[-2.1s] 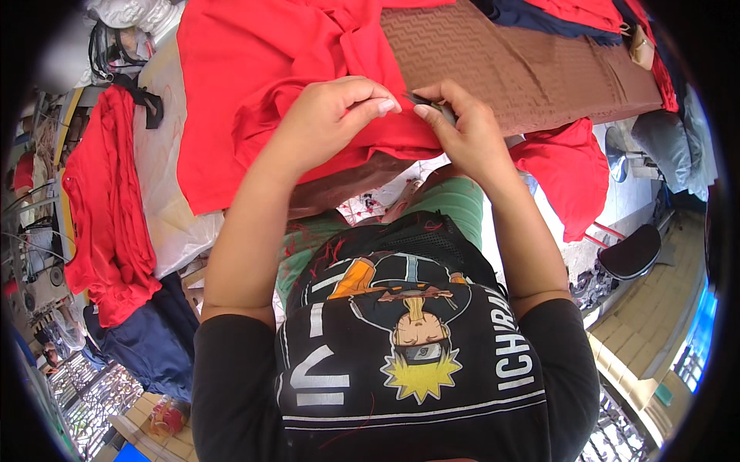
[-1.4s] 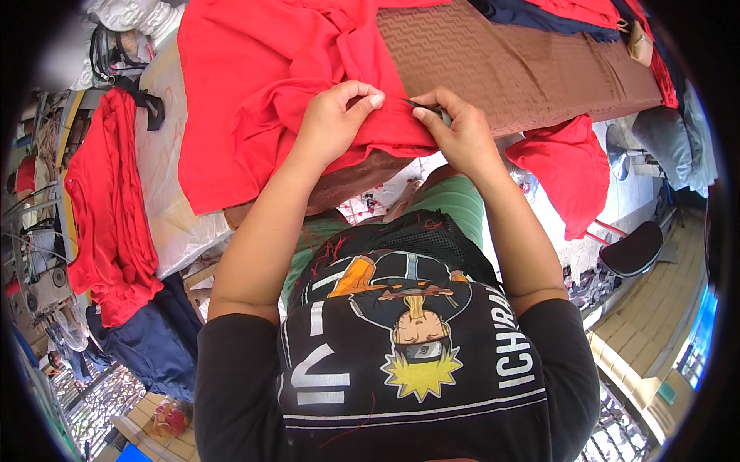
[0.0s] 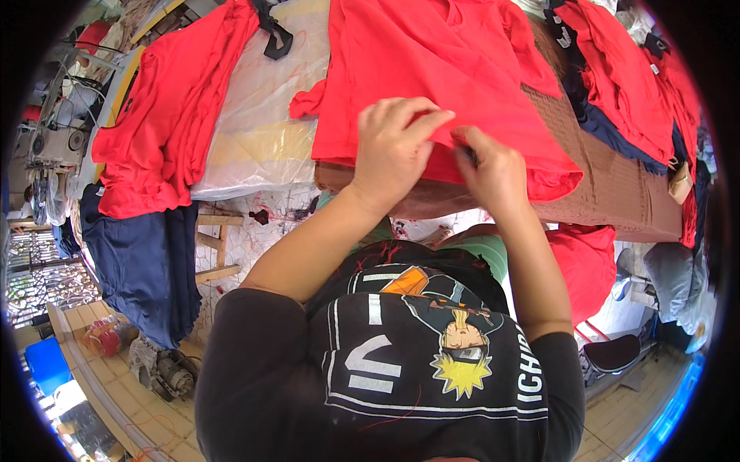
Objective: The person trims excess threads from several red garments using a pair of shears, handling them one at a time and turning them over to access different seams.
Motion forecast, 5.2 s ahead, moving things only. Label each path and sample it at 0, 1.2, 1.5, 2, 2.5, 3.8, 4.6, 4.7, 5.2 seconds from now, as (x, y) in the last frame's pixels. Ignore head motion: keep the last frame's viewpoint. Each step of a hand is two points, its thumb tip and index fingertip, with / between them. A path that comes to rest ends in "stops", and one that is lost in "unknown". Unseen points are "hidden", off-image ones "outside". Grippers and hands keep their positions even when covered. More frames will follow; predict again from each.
red shirt: (434, 75) (435, 99) (434, 102) (434, 100) (430, 101) (430, 101) (432, 101) (429, 101) (426, 101)
small thread shears: (466, 150) (450, 135) (441, 145) (439, 144) (459, 136) (449, 134) (423, 161) (414, 160) (425, 155)
left hand: (416, 138)/(441, 111) (408, 128)/(403, 129) (406, 120)/(408, 124) (411, 122)/(410, 122) (413, 145)/(410, 134) (353, 187)/(351, 178) (385, 149)/(386, 149) (386, 148)/(386, 150) (362, 155)/(364, 143)
right hand: (457, 152)/(462, 130) (435, 136)/(437, 127) (434, 148)/(434, 139) (431, 145)/(432, 136) (448, 136)/(450, 130) (434, 139)/(437, 126) (419, 169)/(417, 155) (410, 166)/(409, 154) (421, 161)/(422, 149)

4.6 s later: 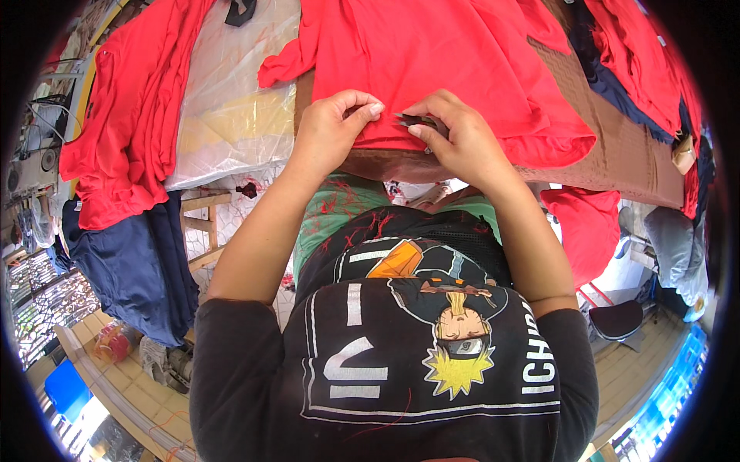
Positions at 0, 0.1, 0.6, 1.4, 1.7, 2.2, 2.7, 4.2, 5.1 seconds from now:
red shirt: (428, 52) (425, 52) (421, 52) (423, 44) (418, 59) (428, 59) (432, 62) (440, 70) (448, 62)
small thread shears: (421, 121) (410, 120) (423, 113) (469, 122) (528, 110) (552, 67) (433, 102) (461, 100) (569, 101)
left hand: (375, 108)/(376, 108) (376, 107)/(376, 109) (348, 117)/(349, 103) (340, 111)/(338, 110) (286, 75)/(302, 79) (338, 73)/(343, 57) (393, 95)/(392, 89) (380, 106)/(363, 128) (347, 68)/(360, 23)
right hand: (416, 131)/(413, 114) (406, 127)/(404, 113) (419, 121)/(419, 106) (445, 134)/(454, 97) (512, 114)/(508, 99) (508, 52)/(516, 45) (428, 108)/(430, 99) (447, 104)/(448, 91) (556, 97)/(556, 81)

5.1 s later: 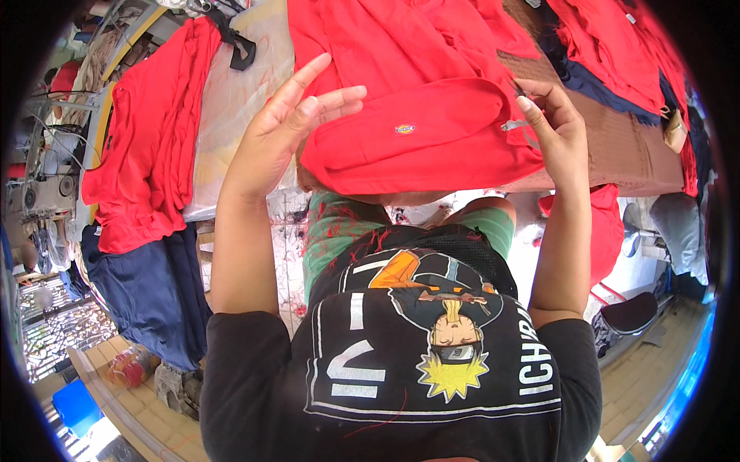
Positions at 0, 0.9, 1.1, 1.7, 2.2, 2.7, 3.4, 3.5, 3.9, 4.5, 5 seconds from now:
red shirt: (416, 87) (322, 63) (309, 66) (446, 50) outside (382, 74) (386, 79) (389, 81) (390, 80) (422, 76) (405, 81)
small thread shears: (532, 99) (513, 43) (425, 11) hidden (647, 144) (579, 167) (528, 154) (522, 147) (526, 148) (527, 148) (519, 136)
left hand: (326, 104)/(337, 64) (248, 103)/(237, 92) (362, 169)/(346, 137) (218, 110)/(217, 89) unknown
right hand: (518, 99)/(517, 84) (493, 42)/(484, 40) (406, 10)/(401, 2) unknown

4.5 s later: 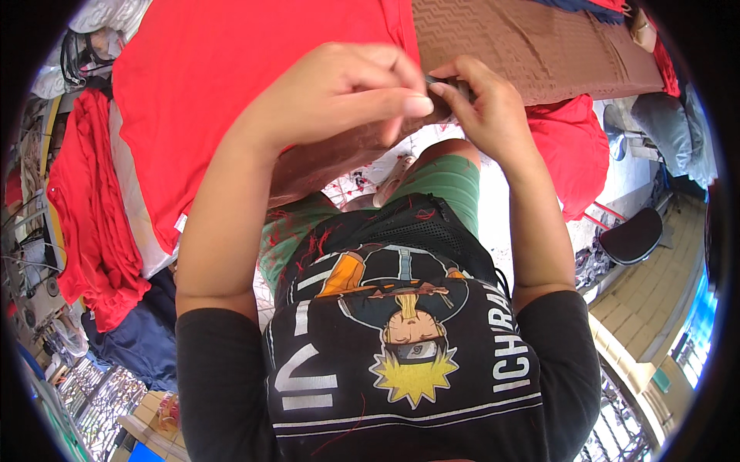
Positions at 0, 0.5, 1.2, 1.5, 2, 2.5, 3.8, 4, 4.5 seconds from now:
small thread shears: (449, 85) (437, 71) (437, 71) (451, 91) (456, 96) (455, 99) (427, 118) (449, 109) (426, 108)
left hand: (408, 98)/(403, 106) (390, 83)/(390, 59) (398, 73)/(398, 58) (418, 87)/(415, 77) (413, 85)/(411, 86) (412, 88)/(408, 85) (403, 119)/(398, 109) (389, 140)/(378, 145) (385, 123)/(380, 107)
right hand: (436, 91)/(437, 74) (410, 73)/(409, 68) (409, 72)/(406, 76) (428, 97)/(431, 83) (449, 105)/(453, 90) (436, 108)/(441, 96) (435, 129)/(431, 110) (444, 114)/(443, 97) (417, 116)/(415, 99)

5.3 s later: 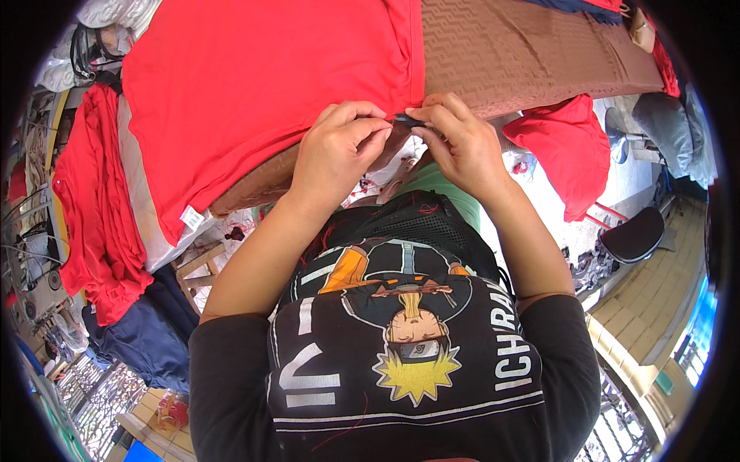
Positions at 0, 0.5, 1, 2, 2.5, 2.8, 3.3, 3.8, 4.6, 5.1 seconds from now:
red shirt: (272, 72) (271, 71) (271, 70) (261, 70) (261, 78) (261, 78) (261, 78) (265, 50) (245, 52) (237, 58)
small thread shears: (413, 121) (416, 120) (413, 124) (413, 94) (479, 74) (492, 79) (500, 77) (477, 68) (432, 56) (436, 55)
left hand: (382, 134)/(383, 123) (383, 136)/(384, 127) (383, 134)/(384, 126) (351, 74)/(365, 70) (334, 179)/(362, 157) (342, 153)/(338, 136) (322, 201)/(316, 195) (387, 79)/(407, 67) (373, 117)/(354, 100) (373, 95)/(359, 72)
right hand: (419, 130)/(416, 115) (417, 127)/(414, 113) (421, 132)/(418, 118) (409, 101)/(408, 84) (464, 77)/(468, 55) (479, 82)/(486, 60) (485, 81)/(491, 56) (551, 28)/(552, 22) (395, 61)/(396, 70) (392, 61)/(387, 64)

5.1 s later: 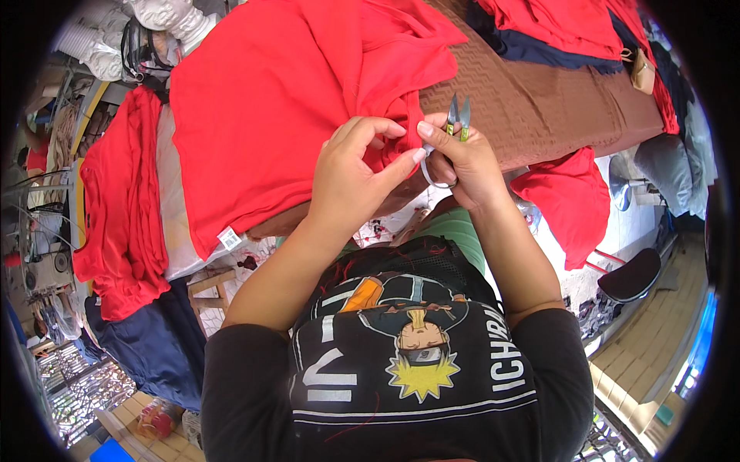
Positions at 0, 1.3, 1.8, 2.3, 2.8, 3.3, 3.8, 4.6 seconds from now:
red shirt: (301, 104) (357, 114) (292, 105) (314, 110) (290, 121) (296, 124) (307, 121) (295, 74)
small thread shears: (458, 122) (513, 128) (522, 133) (528, 132) (504, 139) (495, 134) (505, 136) (493, 121)
left hand: (406, 152)/(397, 132) (345, 138)/(349, 124) (362, 101)/(356, 85) (332, 202)/(333, 190) (355, 163)/(345, 157) (386, 187)/(374, 166) (359, 228)/(360, 213) (423, 52)/(427, 41)
right hand: (423, 125)/(418, 127) (498, 132)/(512, 117) (505, 135)/(519, 117) (509, 134)/(522, 117) (488, 144)/(501, 124) (480, 142)/(494, 122) (487, 143)/(500, 125) (467, 106)/(461, 107)

